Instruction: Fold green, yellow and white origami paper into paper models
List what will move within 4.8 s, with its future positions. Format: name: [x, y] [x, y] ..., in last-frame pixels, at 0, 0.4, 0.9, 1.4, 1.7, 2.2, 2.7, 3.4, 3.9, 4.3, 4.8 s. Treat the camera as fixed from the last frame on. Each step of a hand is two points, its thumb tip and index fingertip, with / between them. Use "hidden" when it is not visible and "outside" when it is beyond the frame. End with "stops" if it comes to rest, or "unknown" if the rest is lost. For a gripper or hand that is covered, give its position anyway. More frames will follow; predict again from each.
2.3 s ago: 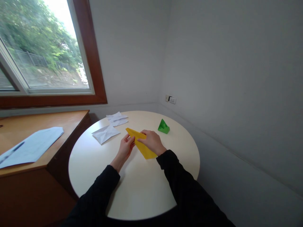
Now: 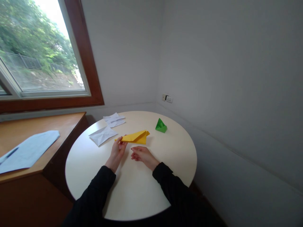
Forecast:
yellow paper airplane: [135, 137] [144, 139] [152, 135] [148, 131] [146, 129] [154, 139] [159, 138] [164, 137] stops
white folded origami paper: [103, 135] [103, 135] [103, 135] [103, 135] [103, 135] [103, 135] [103, 135] [103, 135] [103, 133] [123, 127] [136, 143]
left hand: [124, 136]/[122, 136] [132, 139]/[131, 138] [137, 140]/[139, 138] [143, 147]/[144, 147] [138, 144]/[138, 143] [134, 144]/[134, 142] [133, 144]/[133, 142] [114, 142]/[115, 142] [111, 139]/[113, 137] [124, 134]/[122, 131] [127, 137]/[127, 135]
right hand: [132, 148]/[132, 151] [138, 142]/[137, 141] [144, 141]/[141, 134] [142, 143]/[139, 142] [151, 138]/[149, 138] [166, 140]/[163, 139] [170, 138]/[168, 133] [151, 145]/[145, 142] [152, 145]/[146, 142] [149, 144]/[146, 139] [149, 140]/[148, 134]

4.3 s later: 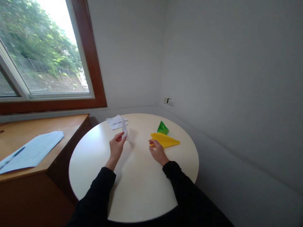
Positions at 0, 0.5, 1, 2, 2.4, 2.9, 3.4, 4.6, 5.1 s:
white folded origami paper: [125, 129] [138, 145] [141, 142] [141, 143] [142, 143] [142, 144] [142, 144] [142, 142] [142, 140]
left hand: [126, 136]/[124, 133] [130, 138]/[129, 137] [130, 139]/[130, 135] [132, 141]/[130, 138] [132, 142]/[131, 140] [132, 141]/[130, 141] [133, 142]/[132, 141] [132, 138]/[130, 135] [137, 144]/[135, 135]

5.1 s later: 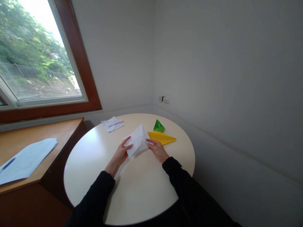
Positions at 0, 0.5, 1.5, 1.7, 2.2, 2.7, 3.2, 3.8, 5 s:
white folded origami paper: [138, 141] [141, 152] [142, 147] [142, 147] [141, 147] [141, 147] [142, 150] [143, 149] [144, 149]
left hand: [133, 145]/[131, 136] [135, 149]/[135, 141] [131, 144]/[131, 141] [132, 145]/[132, 141] [132, 145]/[132, 141] [131, 145]/[131, 141] [133, 145]/[131, 142] [136, 147]/[134, 139] [136, 147]/[133, 148]

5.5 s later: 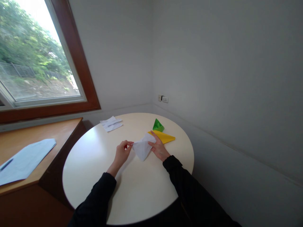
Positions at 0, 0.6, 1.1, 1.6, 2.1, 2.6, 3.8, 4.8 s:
white folded origami paper: [143, 147] [145, 145] [147, 143] [145, 142] [146, 142] [145, 140] [145, 140] [138, 142]
left hand: [131, 145]/[131, 147] [132, 145]/[132, 146] [137, 146]/[138, 147] [134, 144]/[135, 146] [136, 146]/[138, 148] [137, 146]/[138, 147] [138, 145]/[138, 145] [134, 143]/[134, 144]
right hand: [148, 142]/[151, 131] [144, 143]/[145, 138] [144, 143]/[144, 139] [143, 143]/[141, 142] [142, 145]/[141, 141] [142, 144]/[140, 141] [140, 145]/[139, 140] [143, 143]/[142, 144]

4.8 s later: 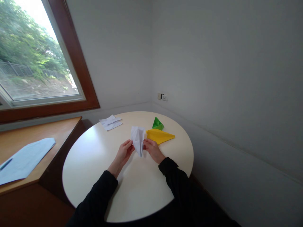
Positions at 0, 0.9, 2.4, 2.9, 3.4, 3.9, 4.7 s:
left hand: [134, 141]/[134, 143] [137, 142]/[139, 141] [135, 144]/[137, 139] [138, 146]/[138, 140] [139, 146]/[139, 140] [139, 146]/[139, 140] [137, 144]/[137, 138]

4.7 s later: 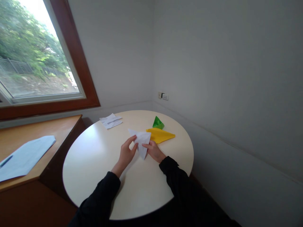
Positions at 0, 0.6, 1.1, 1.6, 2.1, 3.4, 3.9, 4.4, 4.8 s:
white folded origami paper: [142, 141] [142, 141] [144, 143] [140, 141] [138, 140] [133, 137] [133, 135] stops
left hand: [137, 143]/[137, 137] [138, 144]/[137, 137] [138, 144]/[139, 140] [135, 143]/[138, 140] [133, 142]/[136, 140] [129, 139]/[129, 138] [127, 138]/[127, 136] stops
right hand: [141, 144]/[139, 141] [141, 144]/[138, 144] [141, 144]/[138, 141] [143, 140]/[142, 140] [147, 138]/[146, 140] [140, 145]/[141, 141] [141, 143]/[142, 144] stops

